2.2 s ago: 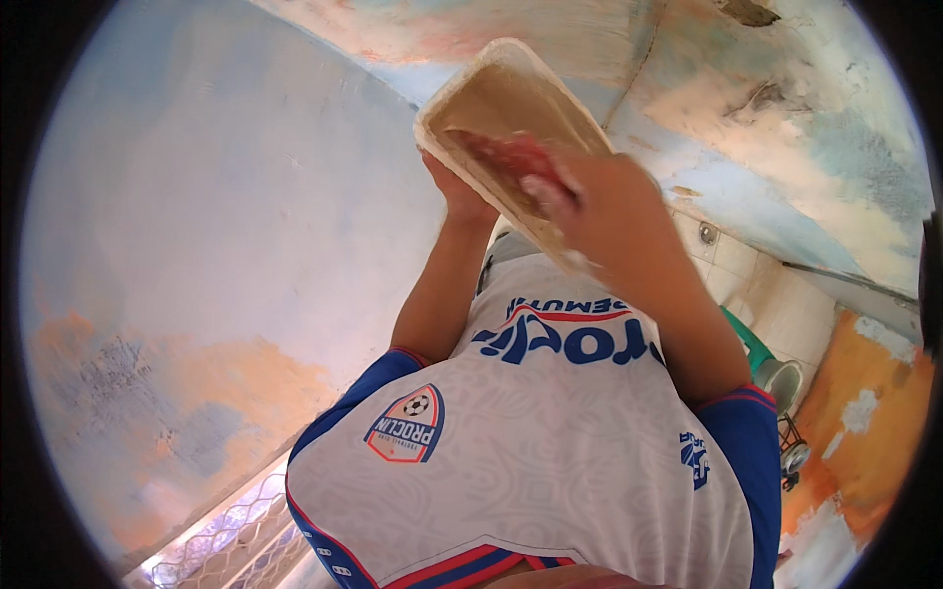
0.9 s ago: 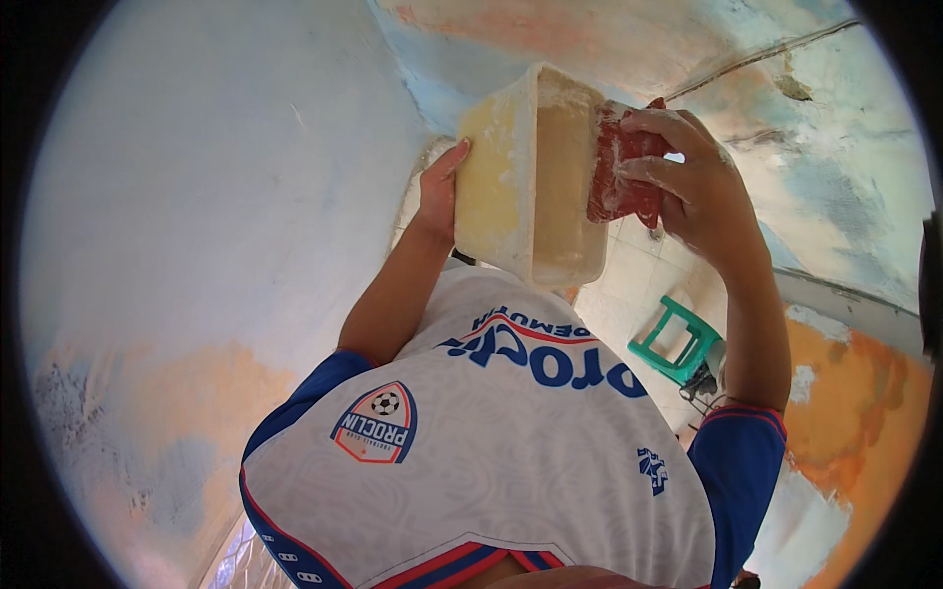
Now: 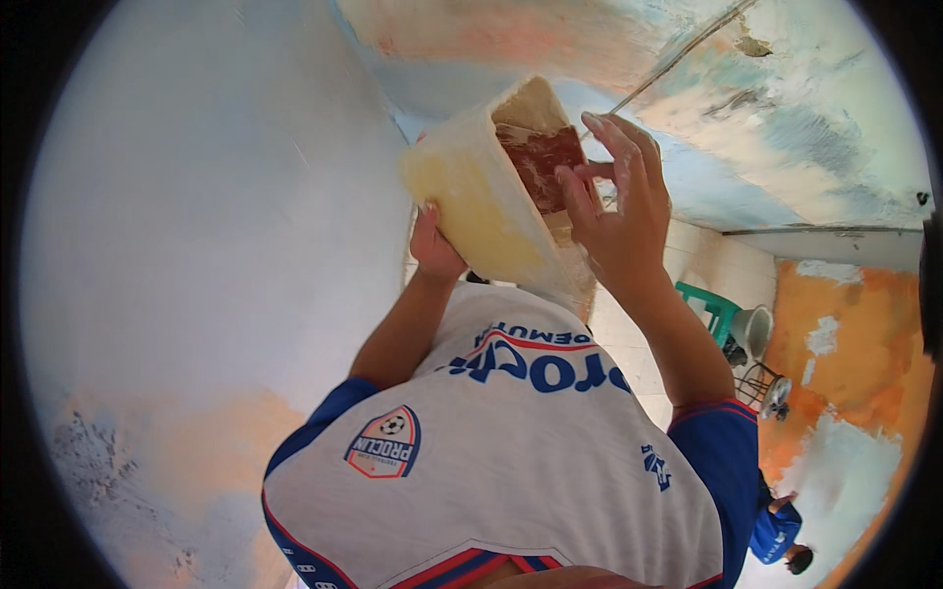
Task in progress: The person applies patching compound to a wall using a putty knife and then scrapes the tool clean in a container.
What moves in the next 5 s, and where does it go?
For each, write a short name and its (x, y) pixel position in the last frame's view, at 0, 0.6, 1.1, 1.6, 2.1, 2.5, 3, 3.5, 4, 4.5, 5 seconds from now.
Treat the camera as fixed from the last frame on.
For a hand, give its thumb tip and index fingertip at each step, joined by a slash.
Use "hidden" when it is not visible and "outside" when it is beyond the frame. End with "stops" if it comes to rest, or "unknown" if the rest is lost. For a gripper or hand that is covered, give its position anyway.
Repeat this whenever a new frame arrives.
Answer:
pale yellow rectangular plastic tub: (501, 194) (483, 178) (464, 171) (486, 174) (484, 177) (486, 173) (500, 182) (509, 201) (494, 185) (497, 185) (500, 191)
red plastic putty scraper: (548, 166) (510, 154) (508, 160) (572, 142) (581, 155) (568, 130) (545, 156) (549, 183) (594, 142) (585, 163) (645, 145)
left hand: (415, 201)/(446, 157) (375, 228)/(403, 158) (361, 232)/(391, 167) (378, 212)/(391, 135) (374, 193)/(404, 115) (372, 188)/(403, 105) (377, 191)/(416, 117) (379, 203)/(419, 123) (363, 199)/(413, 127) (382, 191)/(424, 129) (371, 201)/(421, 129)
right hand: (565, 175)/(588, 118) (559, 182)/(577, 164) (562, 187)/(586, 176) (603, 161)/(627, 135) (590, 182)/(596, 142) (580, 158)/(588, 108) (564, 177)/(568, 133) (573, 197)/(572, 143) (625, 157)/(632, 111) (588, 178)/(588, 126) (646, 169)/(648, 116)

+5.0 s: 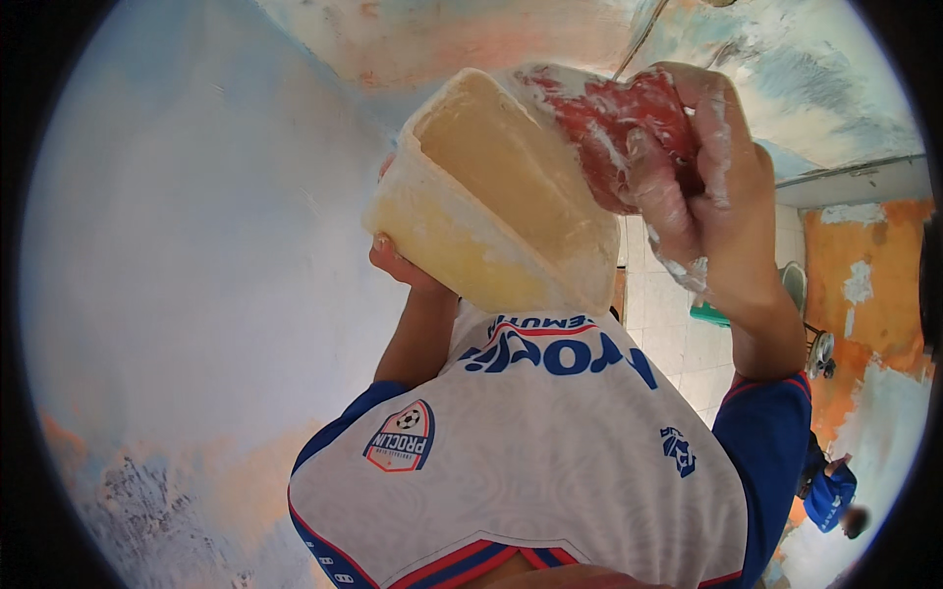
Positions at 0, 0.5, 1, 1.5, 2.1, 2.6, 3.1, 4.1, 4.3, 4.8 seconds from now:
pale yellow rectangular plastic tub: (494, 199) (515, 201) (593, 173) (655, 184) (672, 171) (672, 171) (648, 182) (618, 175) (596, 180) (509, 141)
red plastic putty scraper: (611, 130) (545, 110) (681, 155) (727, 158) (756, 221) (749, 212) (811, 149) (637, 171) (608, 177) (497, 139)
left hand: (371, 230)/(408, 153) (397, 187)/(454, 126) (480, 139)/(530, 103) (571, 122)/(620, 106) (602, 106)/(641, 98) (609, 114)/(643, 106) (595, 145)/(631, 125) (559, 125)/(611, 103) (540, 123)/(593, 99) (441, 94)/(497, 64)
right hand: (618, 153)/(608, 98) (592, 159)/(566, 97) (673, 133)/(664, 105) (732, 145)/(720, 130) (748, 176)/(728, 162) (745, 176)/(724, 158) (831, 133)/(817, 106) (651, 204)/(634, 146) (627, 208)/(605, 150) (515, 150)/(495, 123)

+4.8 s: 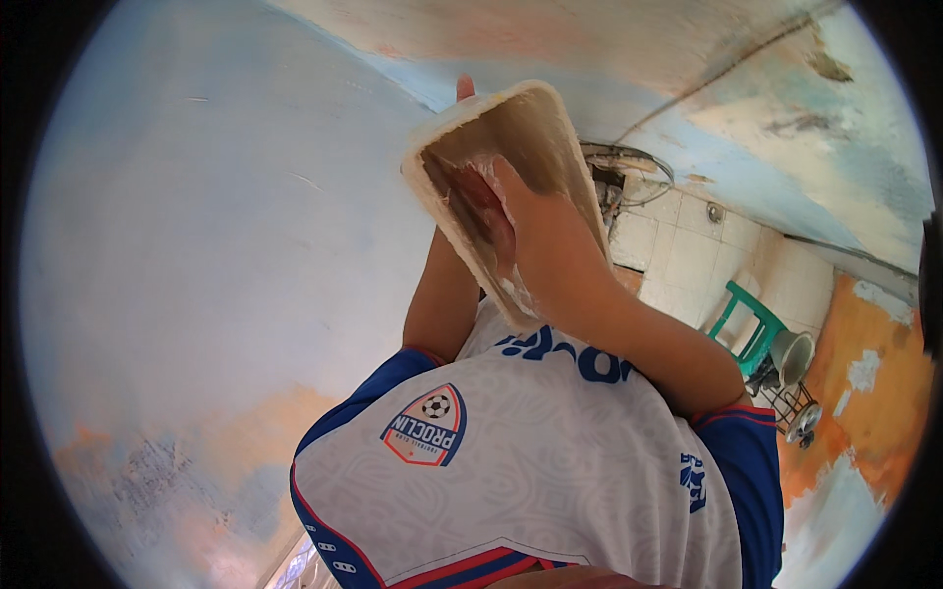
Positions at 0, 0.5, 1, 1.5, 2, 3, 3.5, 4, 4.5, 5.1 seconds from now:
pale yellow rectangular plastic tub: (504, 191) (408, 136) (403, 135) (421, 115) (411, 128) (388, 130) (424, 187) (369, 175) (369, 173) (390, 166)
red plastic putty scraper: (480, 203) (373, 126) (376, 124) (441, 60) (520, 69) (464, 29) (478, 34) hidden hidden hidden
left hand: (436, 120)/(508, 92) (351, 92)/(417, 46) (324, 107)/(390, 52) (353, 94)/(400, 64) (352, 122)/(392, 94) (325, 152)/(367, 112) (369, 218)/(395, 173) (319, 210)/(341, 163) (321, 199)/(343, 160) (346, 191)/(365, 153)
right hand: (497, 223)/(484, 179) (386, 141)/(380, 100) (392, 122)/(403, 79) (469, 63)/(494, 33) (536, 75)/(527, 64) (463, 69)/(472, 38) (502, 60)/(487, 32) unknown

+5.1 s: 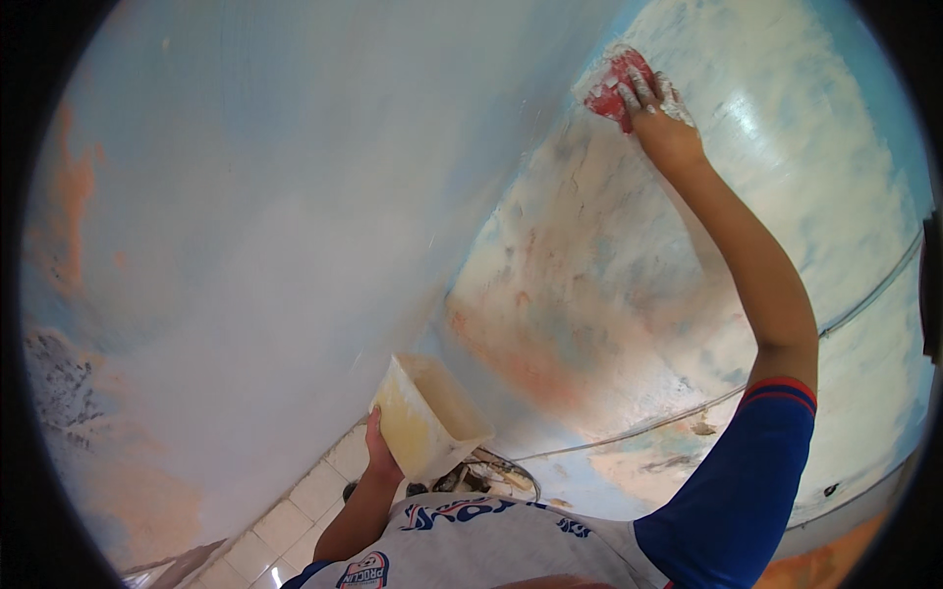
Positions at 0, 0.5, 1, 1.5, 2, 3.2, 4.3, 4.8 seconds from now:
pale yellow rectangular plastic tub: (427, 418) (414, 420) (418, 430) (411, 438) (406, 437) (408, 438) hidden (401, 426)
red plastic putty scraper: (617, 85) (620, 114) (619, 131) (569, 101) (586, 99) (591, 136) (561, 188) (586, 174)
left hand: (377, 407)/(411, 394) (364, 413)/(396, 398) (366, 417)/(403, 408) (360, 423)/(396, 414) stops
right hand: (634, 122)/(628, 84) (640, 140)/(623, 107) (636, 142)/(620, 109) (584, 121)/(588, 93) (601, 132)/(595, 95) (568, 140)/(581, 111) (550, 196)/(546, 176) (595, 191)/(568, 172)

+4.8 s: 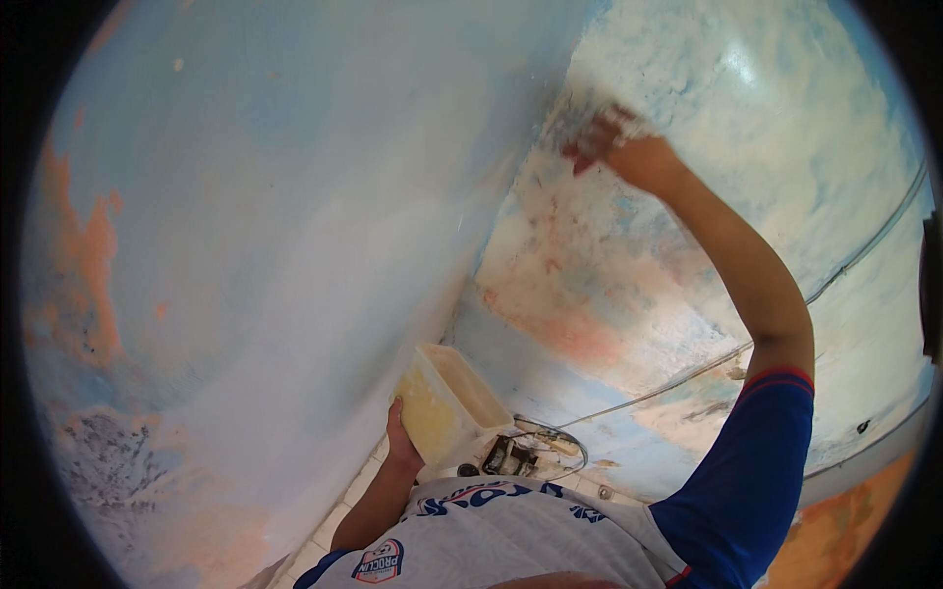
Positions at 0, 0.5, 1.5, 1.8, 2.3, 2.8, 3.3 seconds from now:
pale yellow rectangular plastic tub: (449, 405) (463, 405) (462, 397) (462, 397) (464, 397) (457, 392) (456, 386)
red plastic putty scraper: (597, 137) (613, 84) (607, 82) (618, 83) (659, 41) (615, 29) (660, 37)
left hand: (399, 396)/(433, 385) (411, 397)/(442, 383) (413, 398)/(440, 378) (411, 399)/(437, 378) (418, 397)/(447, 378) (410, 396)/(437, 374) (404, 390)/(431, 368)
right hand: (608, 152)/(580, 137) (649, 105)/(614, 86) (635, 101)/(602, 84) (635, 97)/(605, 88) (665, 60)/(649, 29) (632, 56)/(615, 32) (668, 57)/(655, 29)

